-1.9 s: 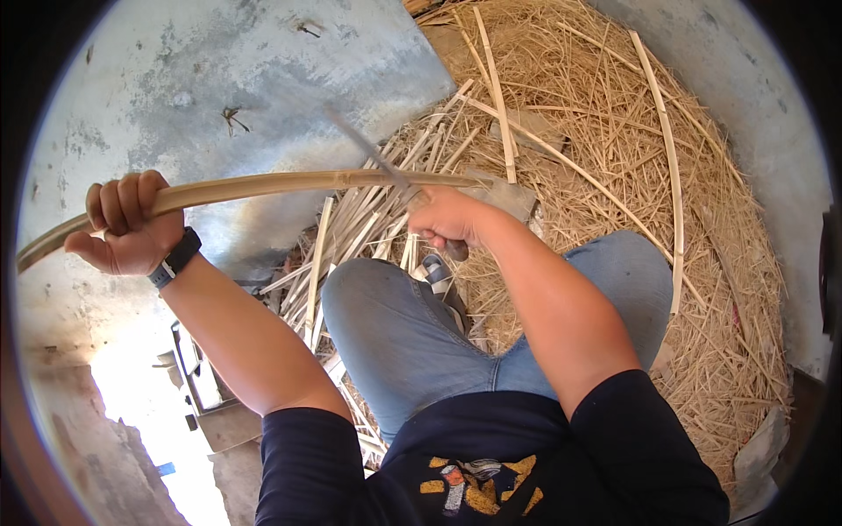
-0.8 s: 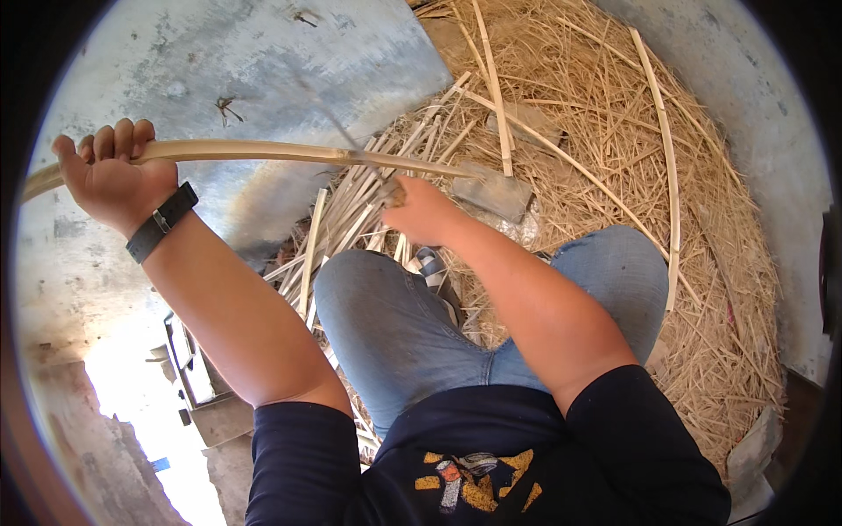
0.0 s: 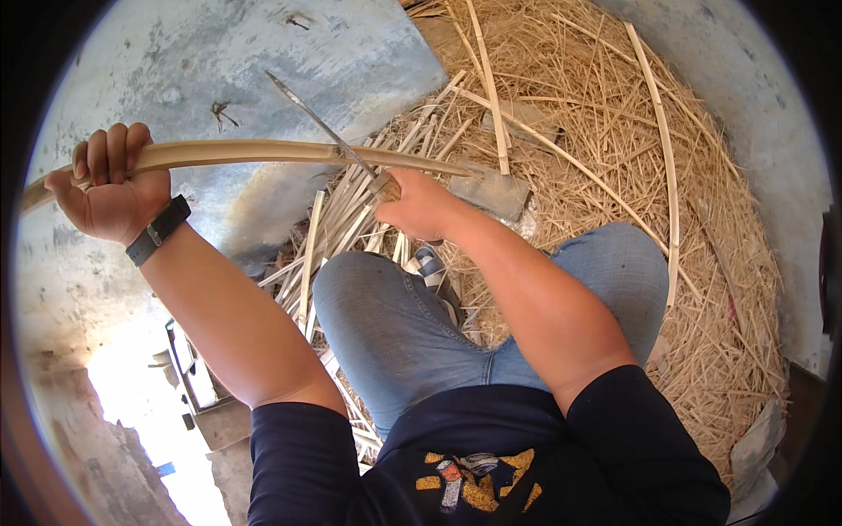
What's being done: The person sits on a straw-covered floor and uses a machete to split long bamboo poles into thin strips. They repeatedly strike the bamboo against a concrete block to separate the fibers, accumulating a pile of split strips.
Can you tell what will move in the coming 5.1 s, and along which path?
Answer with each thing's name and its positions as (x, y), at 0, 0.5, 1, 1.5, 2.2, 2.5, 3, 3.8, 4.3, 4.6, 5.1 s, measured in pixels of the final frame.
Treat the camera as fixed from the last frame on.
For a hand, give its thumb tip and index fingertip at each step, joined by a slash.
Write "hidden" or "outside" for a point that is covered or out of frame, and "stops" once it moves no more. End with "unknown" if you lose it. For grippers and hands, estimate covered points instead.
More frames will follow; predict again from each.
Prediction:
long bamboo strip: (257, 150) (258, 150) (271, 140) (280, 128) (294, 120) (214, 124) (176, 158) (191, 141) (225, 138) (244, 159) (265, 172)
machete: (339, 141) (310, 152) (373, 158) (410, 144) (415, 163) (408, 145) (348, 141) (402, 142) (350, 134) (340, 146) (345, 154)
left hand: (53, 178)/(86, 176) (55, 163)/(85, 163) (68, 119)/(94, 131) unknown
right hand: (379, 213)/(375, 196) (361, 232)/(363, 224) (393, 221)/(391, 200) (409, 213)/(416, 200) (402, 204)/(406, 192) (407, 204)/(417, 208) (379, 216)/(385, 205) (411, 203)/(417, 197) (386, 207)/(387, 197) (386, 212)/(377, 188) (395, 221)/(387, 211)

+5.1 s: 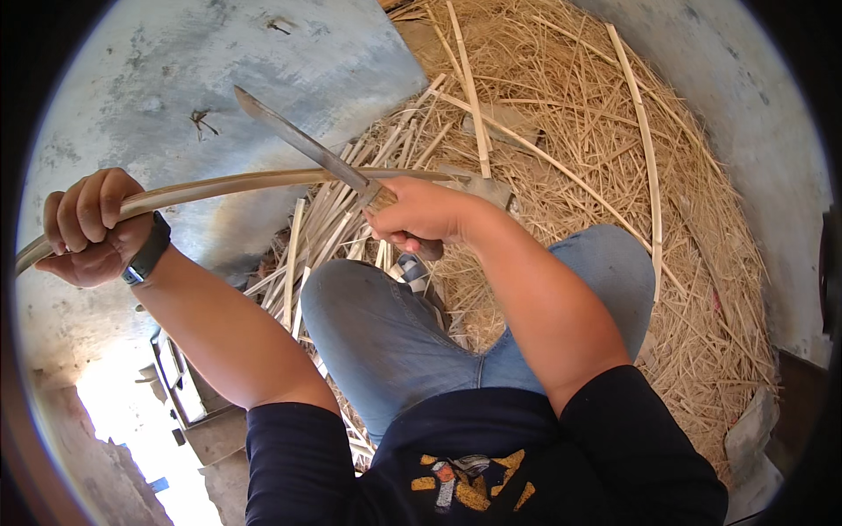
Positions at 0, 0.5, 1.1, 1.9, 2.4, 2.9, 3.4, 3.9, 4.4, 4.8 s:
long bamboo strip: (250, 181) (257, 174) (254, 175) (249, 181) (243, 180) (242, 176) (259, 174) (267, 175) (263, 183) (254, 177)
machete: (331, 162) (353, 153) (350, 151) (348, 155) (337, 153) (354, 147) (393, 157) (381, 154) (387, 155) (394, 174)
left hand: (39, 272)/(63, 249) (38, 258)/(67, 235) (39, 254)/(68, 236) (41, 267)/(71, 242) (40, 263)/(72, 238) (43, 249)/(77, 230) (48, 234)/(78, 236) (43, 251)/(77, 233) (48, 263)/(82, 246) (50, 257)/(81, 213)
right hand: (383, 229)/(374, 220) (386, 218)/(378, 207) (383, 219)/(382, 216) (384, 221)/(384, 222) (396, 200)/(399, 175) (382, 197)/(400, 191) (416, 218)/(422, 200) (401, 216)/(412, 201) (406, 215)/(417, 201) (411, 221)/(417, 204)

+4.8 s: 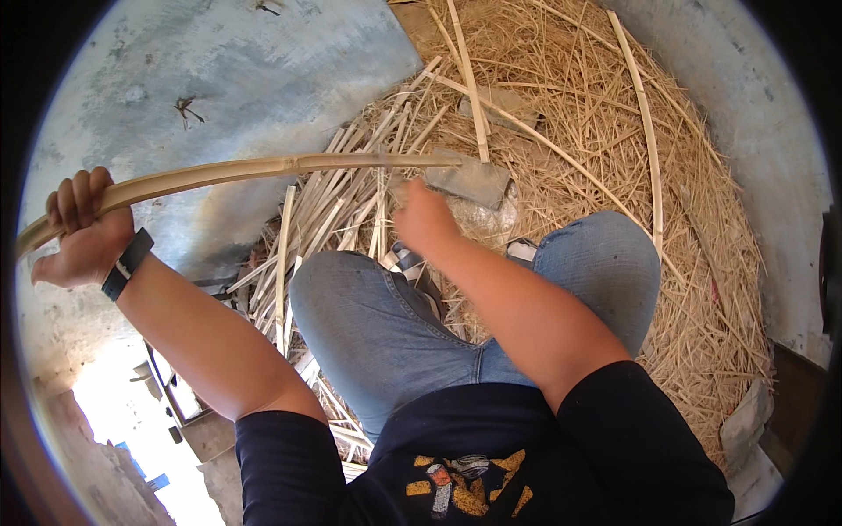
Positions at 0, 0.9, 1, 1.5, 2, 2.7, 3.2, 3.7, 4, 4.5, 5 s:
long bamboo strip: (237, 170) (208, 164) (210, 154) (217, 164) (237, 187) (238, 185) (245, 195) (253, 203) (253, 205) (208, 222) (200, 256)
machete: (384, 160) (310, 153) (388, 144) (398, 150) (374, 172) (403, 157) (432, 167) (419, 173) (379, 200) (275, 154) (294, 120)
left hand: (34, 271)/(61, 222) (36, 248)/(70, 177) (41, 231)/(77, 166) (47, 227)/(75, 186) (61, 260)/(86, 226) (60, 241)/(85, 236) (79, 257)/(98, 266) (90, 260)/(107, 275) (81, 262)/(102, 279) (66, 421)/(86, 414) outside
right hand: (402, 209)/(409, 191) (371, 221)/(381, 199) (406, 207)/(418, 188) (412, 209)/(422, 194) (391, 223)/(397, 202) (416, 201)/(424, 183) (435, 208)/(437, 188) (429, 213)/(426, 193) (393, 229)/(388, 210) (356, 207)/(357, 175) (412, 162)/(414, 135)

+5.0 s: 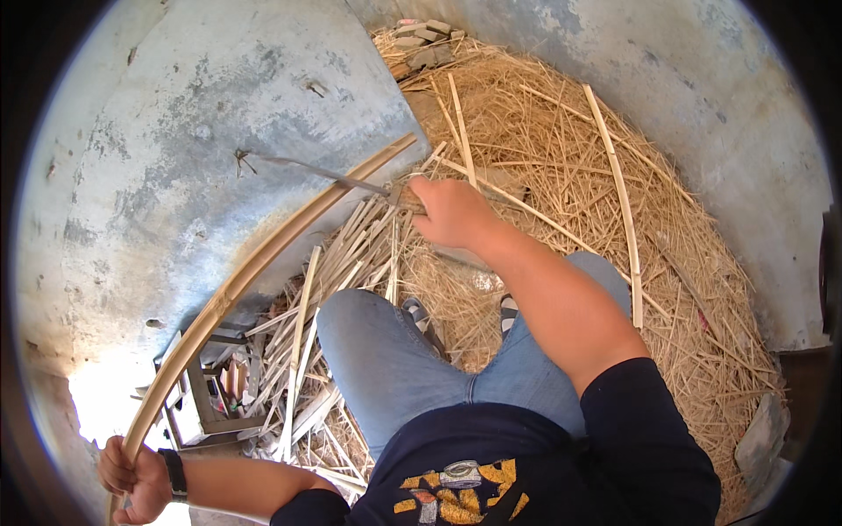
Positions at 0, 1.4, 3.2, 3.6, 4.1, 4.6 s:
long bamboo strip: (246, 274) (213, 293) (315, 175) (294, 183) (303, 192) (303, 192)
machete: (342, 179) (337, 160) (384, 150) (375, 197) (364, 203) (415, 218)
right hand: (421, 216)/(423, 197) (401, 213)/(396, 186) (411, 207)/(416, 194) (406, 261)/(405, 246) (396, 268)/(396, 256) (415, 271)/(418, 264)

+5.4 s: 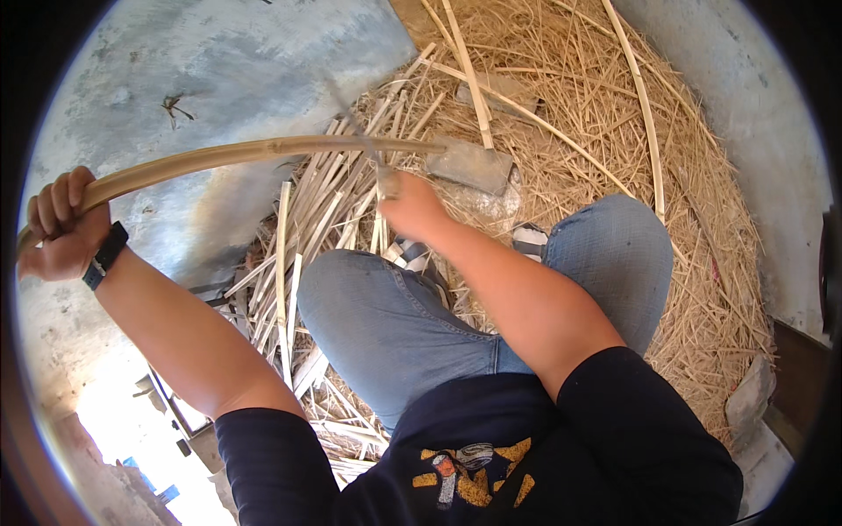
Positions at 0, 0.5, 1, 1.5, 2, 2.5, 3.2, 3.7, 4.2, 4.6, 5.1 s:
long bamboo strip: (230, 154) (241, 155) (230, 176) (232, 172) (236, 164) (238, 161) (230, 153) (218, 150) (221, 153) (224, 161) (205, 191)
machete: (362, 137) (384, 152) (346, 182) (368, 171) (377, 165) (356, 166) (289, 146) (291, 175) (371, 166) (323, 159) (409, 117)
right hand: (386, 206)/(389, 189) (396, 204)/(398, 182) (368, 215)/(362, 188) (379, 209)/(381, 191) (402, 209)/(408, 195) (370, 207)/(374, 188) (351, 210)/(350, 187) (325, 220)/(324, 199) (382, 204)/(386, 185) (383, 215)/(388, 197) (410, 175)/(420, 166)

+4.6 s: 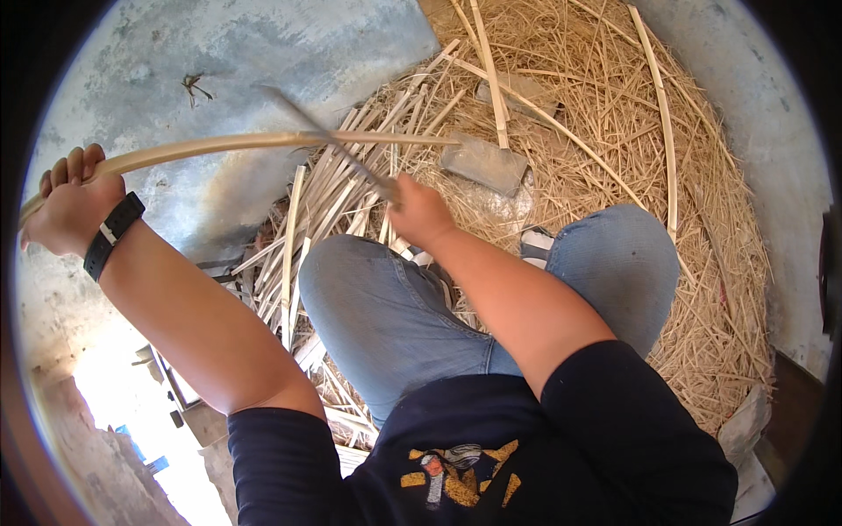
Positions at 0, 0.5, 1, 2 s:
long bamboo strip: (239, 141) (219, 168) (208, 317) (231, 435)
machete: (338, 146) (427, 111) (470, 36) (550, 65)
right hand: (394, 206)/(400, 189) (423, 169)/(435, 161) (465, 89)/(477, 88) (570, 100)/(577, 104)

